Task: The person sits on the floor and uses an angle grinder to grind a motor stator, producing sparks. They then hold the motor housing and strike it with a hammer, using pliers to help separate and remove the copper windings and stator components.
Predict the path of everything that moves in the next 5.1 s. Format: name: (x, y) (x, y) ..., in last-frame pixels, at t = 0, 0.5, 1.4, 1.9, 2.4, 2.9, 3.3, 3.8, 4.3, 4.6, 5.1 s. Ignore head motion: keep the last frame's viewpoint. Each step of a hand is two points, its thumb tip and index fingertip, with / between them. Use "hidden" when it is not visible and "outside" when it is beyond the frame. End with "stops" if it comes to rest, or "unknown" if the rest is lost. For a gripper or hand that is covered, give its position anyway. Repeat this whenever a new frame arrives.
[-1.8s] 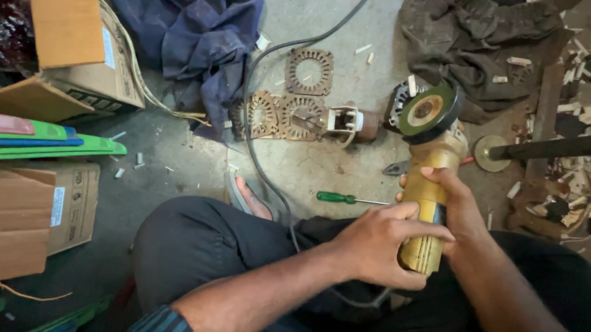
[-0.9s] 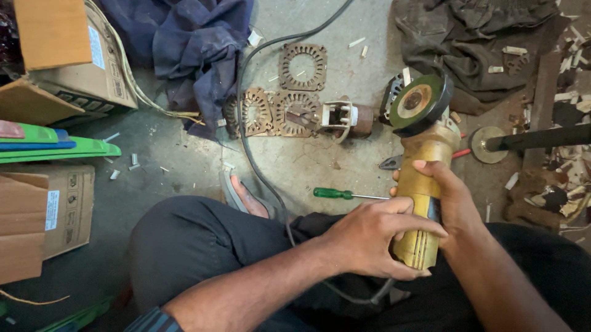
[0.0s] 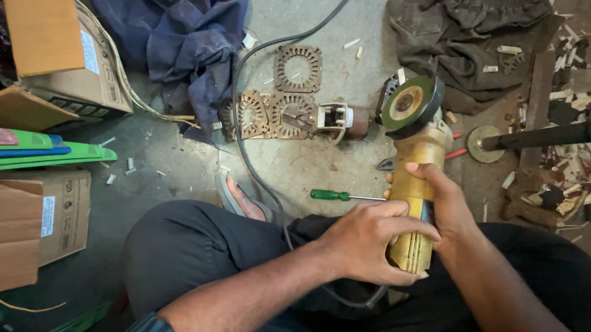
yellow angle grinder: (416, 171) (416, 169) (417, 169) (418, 170) (418, 170) (416, 166) (429, 166) (413, 167) (410, 163) stops
left hand: (415, 277)/(430, 240) (426, 285)/(433, 240) (419, 288)/(430, 239) (414, 274)/(428, 244) (423, 285)/(429, 245) (427, 296)/(426, 243) (338, 152)/(332, 135) (338, 134)/(336, 94) stops
right hand: (415, 167)/(397, 170) (413, 165)/(394, 170) (412, 169)/(404, 166) (420, 166)/(404, 161) (421, 166)/(404, 160) (416, 166)/(398, 167) (418, 162)/(408, 161) (401, 169)/(396, 173) (397, 168)/(395, 167) stops

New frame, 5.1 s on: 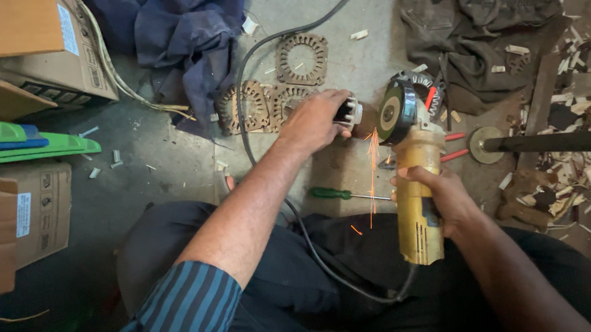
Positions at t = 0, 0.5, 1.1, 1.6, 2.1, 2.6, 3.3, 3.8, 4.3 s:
yellow angle grinder: (418, 169) (418, 169) (418, 170) (418, 170) (418, 169) (418, 170) (418, 169) (424, 167) (476, 155)
rusty motor assembly with white bracket: (349, 115) (351, 116) (352, 116) (352, 116) (352, 117) (352, 116) (352, 116) (353, 114) (370, 78)
left hand: (347, 134)/(348, 94) (347, 133)/(351, 92) (347, 132)/(351, 91) (351, 137)/(351, 93) (352, 139)/(350, 92) (350, 138)/(349, 91) (349, 136)/(348, 92) (353, 129)/(345, 82) (352, 127)/(354, 66)
right hand: (406, 172)/(403, 169) (408, 171)/(400, 172) (405, 174)/(402, 171) (404, 173)/(400, 171) (406, 174)/(400, 168) (404, 173)/(400, 172) (403, 171)/(392, 176) (414, 169)/(408, 167) (478, 156)/(447, 148)

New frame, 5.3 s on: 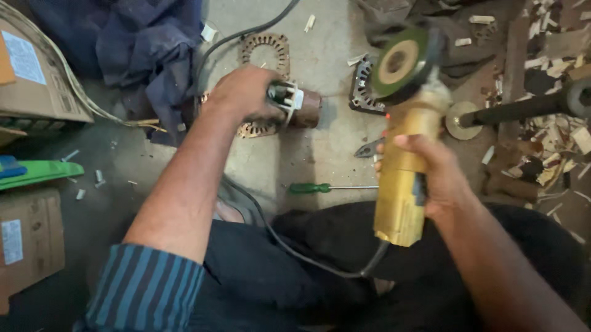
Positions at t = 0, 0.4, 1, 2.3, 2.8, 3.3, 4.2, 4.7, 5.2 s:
yellow angle grinder: (408, 138) (378, 157) (367, 158) stops
rusty motor assembly with white bracket: (291, 101) (288, 112) (297, 116) (298, 116) (298, 115) stops
left hand: (277, 116)/(282, 85) (268, 118)/(270, 104) (277, 128)/(279, 107) (276, 129)/(279, 110) (282, 130)/(280, 111) stops
right hand: (405, 141)/(390, 134) (367, 162)/(361, 156) (356, 165)/(353, 159) stops

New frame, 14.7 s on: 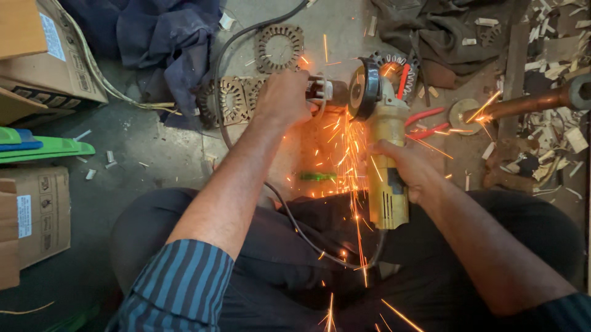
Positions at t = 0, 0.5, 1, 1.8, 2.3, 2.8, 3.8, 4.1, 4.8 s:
yellow angle grinder: (386, 141) (385, 141) (386, 141) (392, 138) (411, 127) (399, 133) (389, 139) stops
left hand: (311, 110)/(305, 89) (313, 112)/(307, 90) (312, 113)/(306, 90) (310, 112)/(306, 90) (302, 110)/(298, 73) (301, 109)/(297, 73) (307, 108)/(305, 85) stops
right hand: (371, 145)/(365, 151) (372, 145)/(371, 150) (370, 143)/(365, 149) (377, 143)/(373, 143) (402, 129)/(393, 126) (390, 137)/(381, 135) (377, 143)/(372, 141) stops

